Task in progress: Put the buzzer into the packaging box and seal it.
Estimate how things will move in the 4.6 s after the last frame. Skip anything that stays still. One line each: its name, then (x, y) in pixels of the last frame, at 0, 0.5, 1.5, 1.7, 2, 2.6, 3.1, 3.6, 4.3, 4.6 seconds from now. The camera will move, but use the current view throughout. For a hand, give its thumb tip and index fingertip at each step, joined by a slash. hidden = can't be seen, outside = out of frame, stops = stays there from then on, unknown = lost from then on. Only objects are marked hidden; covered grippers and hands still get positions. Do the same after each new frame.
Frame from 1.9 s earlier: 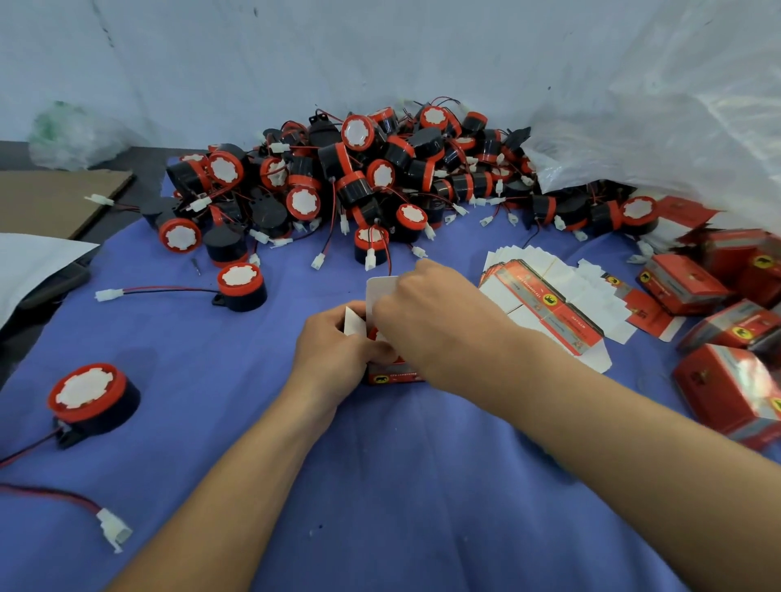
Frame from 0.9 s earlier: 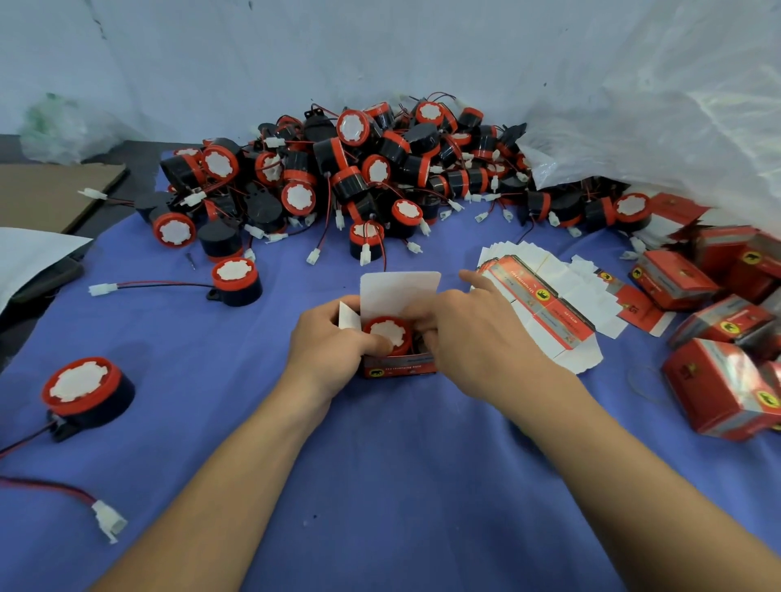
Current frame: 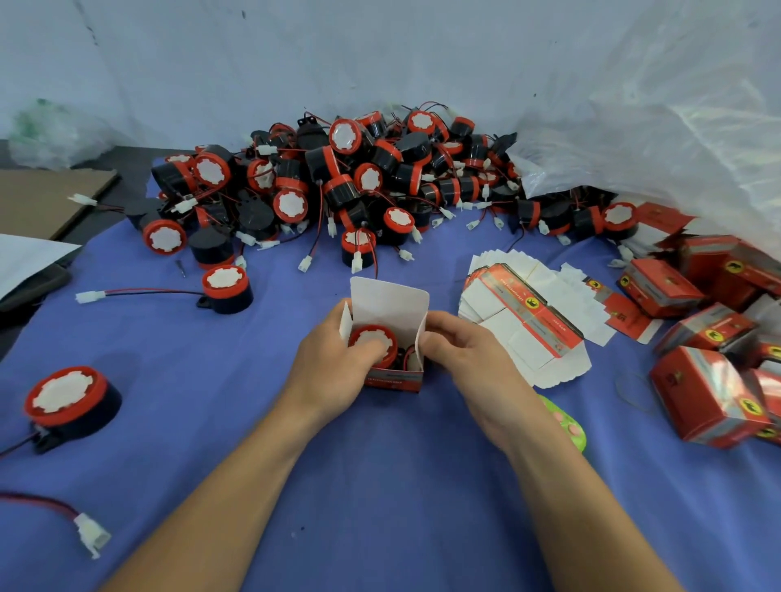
red packaging box: (386, 350) (397, 361) (388, 375) (384, 375) (395, 378) (393, 380) (394, 380) (391, 381) (393, 347) (477, 321)
left hand: (382, 338)/(384, 318) (338, 307)/(379, 314) (384, 389)/(397, 337) (385, 383)/(397, 337) (379, 372)/(390, 342) (373, 366)/(388, 343) (365, 359)/(382, 348) (362, 364)/(383, 339) (382, 334)/(366, 297) (446, 318)/(443, 285)
right hand: (422, 341)/(399, 323) (411, 356)/(397, 318) (394, 392)/(379, 354) (394, 385)/(381, 353) (393, 376)/(381, 349) (398, 373)/(382, 349) (400, 368)/(381, 351) (400, 368)/(382, 353) (395, 374)/(418, 340) (446, 359)/(470, 329)

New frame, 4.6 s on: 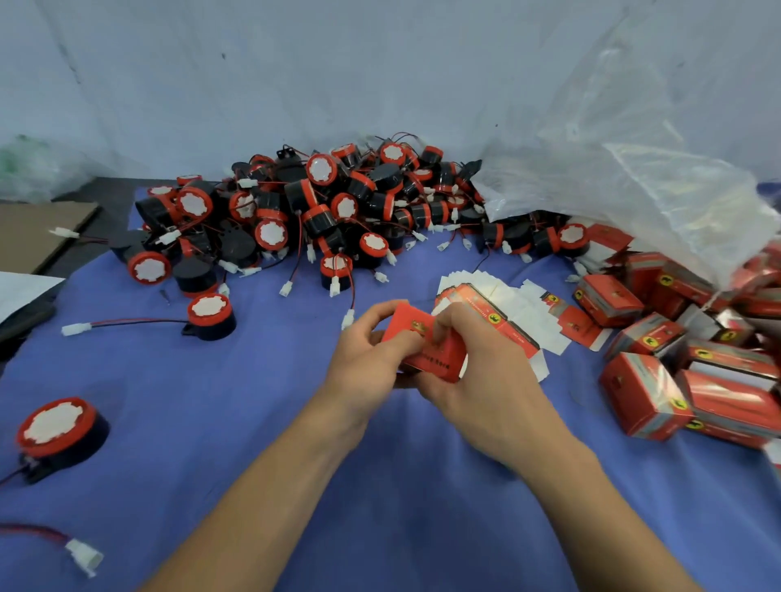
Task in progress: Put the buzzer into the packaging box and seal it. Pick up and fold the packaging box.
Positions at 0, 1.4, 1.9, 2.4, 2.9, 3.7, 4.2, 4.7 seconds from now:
red packaging box: (425, 344) (584, 353) stops
red packaging box: (488, 317) (483, 317) (449, 286) (402, 322) (405, 333) (387, 287) (364, 311) (387, 338)
stack of flat unfolded boxes: (503, 314) (503, 314) (515, 318) (498, 321) (489, 329) (481, 339) (488, 332) (488, 332)
left hand: (416, 336)/(414, 307) (517, 343)/(526, 334) (434, 277)/(443, 254) (382, 327)/(383, 309) (374, 324)/(385, 313) (359, 307)/(368, 289) (330, 306)/(343, 292) (377, 347)/(392, 331)
right hand: (417, 373)/(435, 346) (533, 311)/(542, 283) (470, 342)/(469, 316) (468, 323)/(481, 289) (480, 295)/(495, 315) (452, 307)/(445, 312) (430, 327)/(424, 290) (349, 379)/(349, 328)

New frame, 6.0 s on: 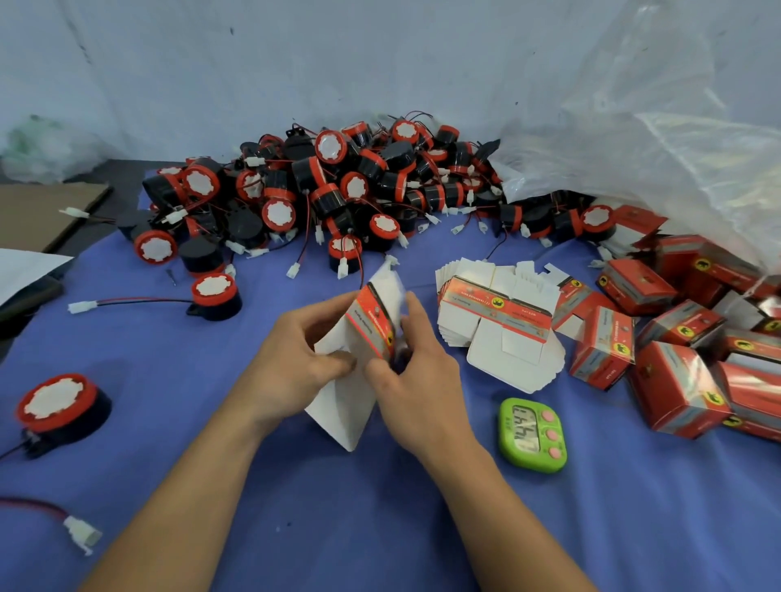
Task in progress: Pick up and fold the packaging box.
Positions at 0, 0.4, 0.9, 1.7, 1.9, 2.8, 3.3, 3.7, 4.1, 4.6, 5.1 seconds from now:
red packaging box: (364, 348) (377, 336) (396, 333) (375, 307) (370, 325) (365, 321) (371, 316) (376, 336) (367, 352) (369, 355) (363, 362)
left hand: (354, 357)/(378, 301) (346, 357)/(357, 289) (381, 354)/(393, 304) (406, 353)/(328, 250) (338, 330)/(317, 257) (337, 327)/(355, 285) (347, 311)/(352, 269) (347, 324)/(356, 275) (346, 336)/(377, 319) (362, 342)/(379, 304) (341, 343)/(372, 337)
right hand: (371, 361)/(402, 291) (422, 361)/(411, 292) (386, 340)/(406, 287) (390, 326)/(404, 287) (389, 338)/(396, 306) (398, 321)/(392, 308) (396, 316)/(396, 288) (388, 338)/(393, 298) (380, 329)/(364, 321) (385, 335)/(375, 306) (376, 334)/(369, 316)

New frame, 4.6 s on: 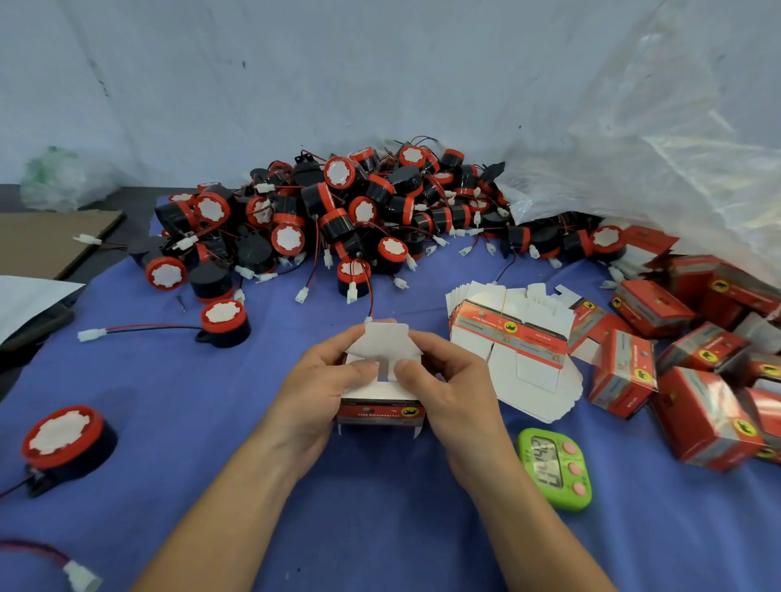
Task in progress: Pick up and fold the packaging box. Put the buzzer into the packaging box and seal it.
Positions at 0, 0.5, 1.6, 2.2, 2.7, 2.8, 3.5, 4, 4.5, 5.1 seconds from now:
red packaging box: (382, 385) (377, 394) (380, 381) (377, 365) (369, 382) (369, 382) (369, 382) (360, 388) (382, 398) (388, 390)
red and black buzzer: (225, 322) (225, 322) (225, 322) (225, 322) (241, 320) (252, 297) (442, 368) (405, 352) (382, 392) (383, 388)
left hand: (374, 370)/(391, 331) (352, 372)/(384, 366) (356, 332)/(370, 308) (347, 360)/(354, 298) (264, 328)/(230, 280) (281, 307)/(235, 256) (405, 401)/(460, 358) (326, 349)/(344, 345) (342, 358)/(326, 384) (351, 356)/(328, 382)
right hand: (398, 363)/(388, 334) (389, 362)/(381, 344) (393, 396)/(387, 347) (388, 418)/(353, 392) (389, 383)/(386, 344) (394, 376)/(392, 338) (440, 349)/(416, 338) (440, 359)/(435, 347) (416, 371)/(400, 375) (415, 358)/(399, 366)

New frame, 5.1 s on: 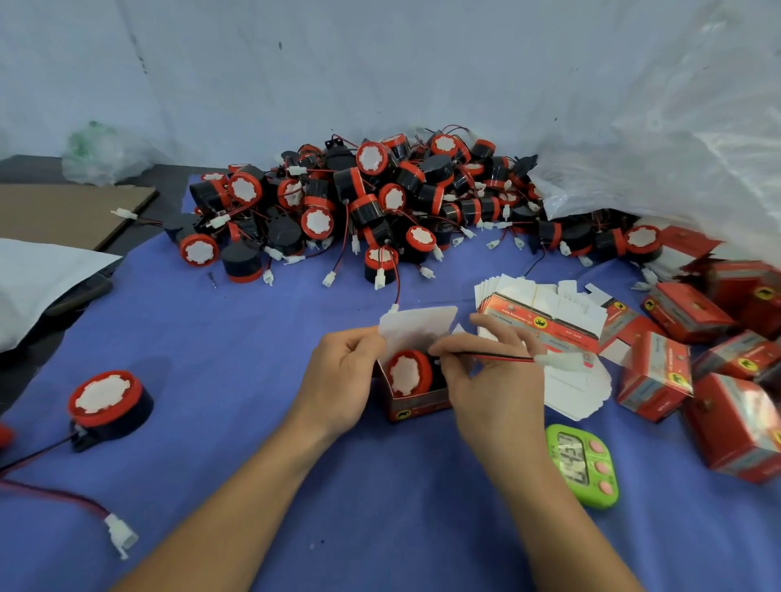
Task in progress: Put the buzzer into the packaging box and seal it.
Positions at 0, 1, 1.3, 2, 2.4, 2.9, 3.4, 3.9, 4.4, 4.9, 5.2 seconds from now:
left hand: (381, 340)/(357, 364) (413, 372)/(403, 301) (409, 374)/(408, 308) (408, 373)/(411, 319) (411, 376)/(419, 323) (417, 379)/(425, 341) (421, 375)/(437, 329) (422, 372)/(437, 326) (421, 376)/(431, 336) stops
right hand: (444, 347)/(429, 353) (478, 338)/(480, 305) (470, 349)/(455, 348) (455, 365)/(446, 384) (469, 360)/(441, 373) (459, 352)/(454, 338) (440, 363)/(423, 343) (433, 355)/(428, 356) (447, 350)/(430, 353) (448, 356)/(433, 354) (447, 356)/(437, 343)

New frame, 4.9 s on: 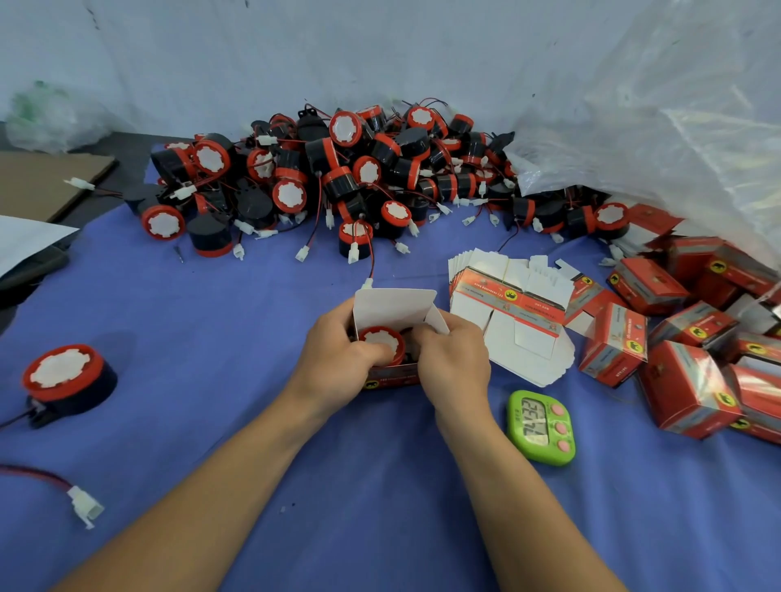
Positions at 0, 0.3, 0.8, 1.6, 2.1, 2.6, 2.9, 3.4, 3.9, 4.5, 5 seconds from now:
red packaging box: (392, 347) (394, 346) (388, 345) (382, 358) (384, 360) (381, 361) (382, 361) (388, 362) (388, 365) (390, 370) (396, 383)
red and black buzzer: (381, 345) (384, 347) (385, 349) (381, 370) (381, 370) (381, 370) (381, 370) (381, 370) (381, 370) (381, 370) hidden
left hand: (391, 350)/(407, 311) (394, 348)/(404, 307) (384, 329)/(358, 272) (364, 285)/(374, 335) (357, 323)/(384, 317) (389, 355)/(396, 331) (380, 337)/(392, 333) (387, 349)/(395, 329) (391, 347)/(397, 336) (381, 345)/(390, 331) (381, 400)/(403, 352)
right hand: (419, 328)/(405, 326) (418, 328)/(410, 316) (413, 335)/(421, 285) (404, 349)/(382, 329) (413, 342)/(397, 332) (393, 338)/(391, 315) (403, 359)/(390, 323) (415, 377)/(390, 332) (413, 348)/(384, 331) (405, 362)/(396, 334) (434, 358)/(401, 344)

